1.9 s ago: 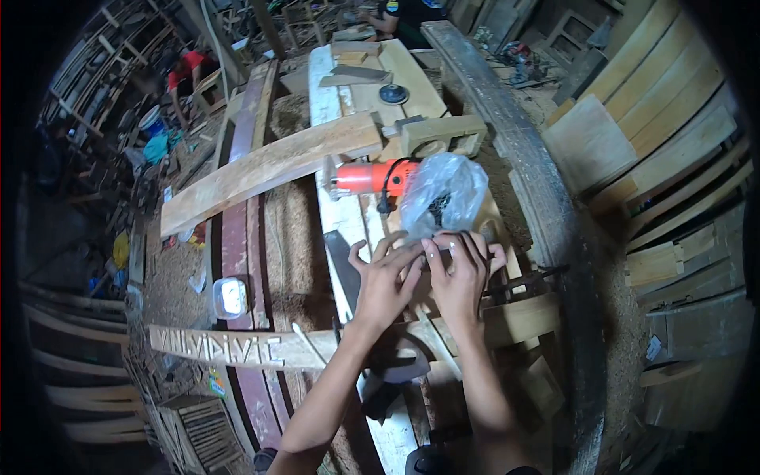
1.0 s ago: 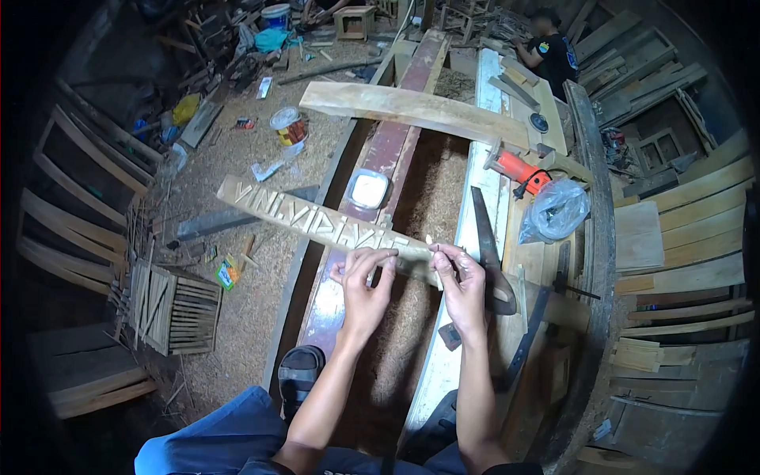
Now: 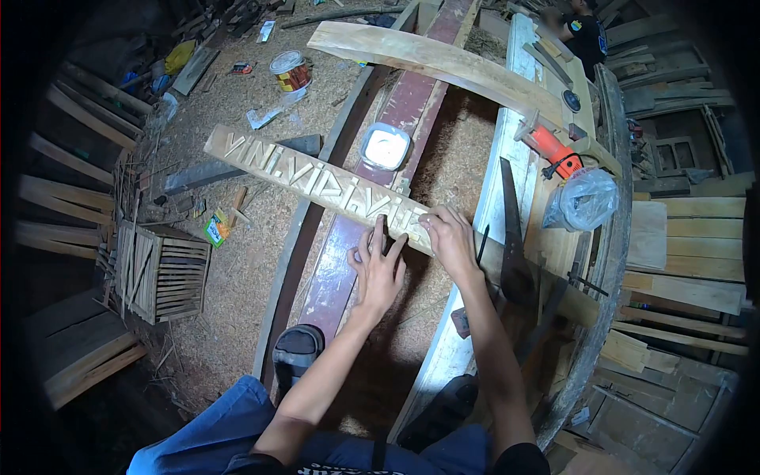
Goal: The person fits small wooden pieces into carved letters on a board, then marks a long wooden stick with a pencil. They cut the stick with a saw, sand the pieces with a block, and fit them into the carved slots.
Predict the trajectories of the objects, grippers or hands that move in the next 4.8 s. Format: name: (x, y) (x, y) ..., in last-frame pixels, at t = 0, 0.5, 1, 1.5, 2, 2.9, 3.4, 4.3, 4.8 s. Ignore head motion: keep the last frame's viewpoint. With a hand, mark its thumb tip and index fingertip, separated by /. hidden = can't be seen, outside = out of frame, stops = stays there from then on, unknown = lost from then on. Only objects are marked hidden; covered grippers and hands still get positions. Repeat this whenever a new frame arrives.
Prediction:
small wooden letter piece: (419, 221) (414, 220) (416, 223) (417, 221) (417, 223) (423, 226) (427, 225) (409, 243) (414, 244)
right hand: (427, 221)/(426, 218) (425, 223)/(421, 219) (426, 226)/(418, 221) (432, 226)/(420, 219) (432, 226)/(420, 220) (435, 231)/(425, 224) (440, 230)/(432, 224) (414, 247)/(414, 243) (418, 248)/(421, 243)

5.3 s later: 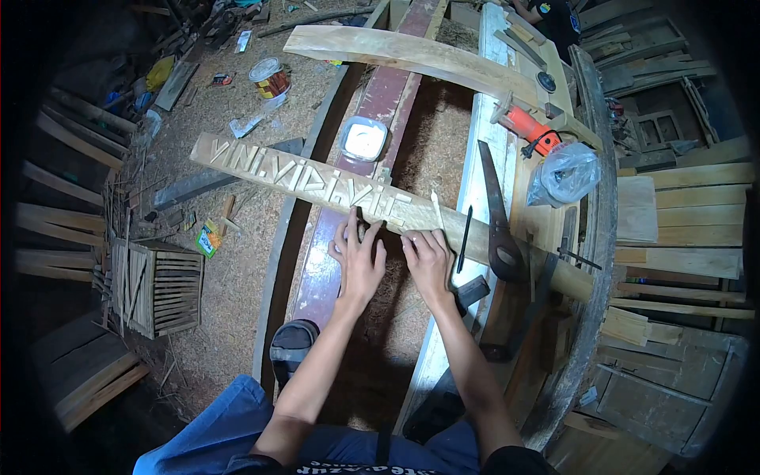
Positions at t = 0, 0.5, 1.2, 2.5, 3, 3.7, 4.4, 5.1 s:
small wooden letter piece: (401, 233) (404, 233) (411, 217) (405, 205) (405, 205) (410, 206) (415, 206) (463, 233)
right hand: (408, 235)/(411, 232) (410, 234)/(413, 232) (419, 224)/(416, 214) (417, 214)/(409, 197) (415, 216)/(409, 199) (420, 215)/(416, 197) (421, 209)/(424, 203) (460, 229)/(463, 226)

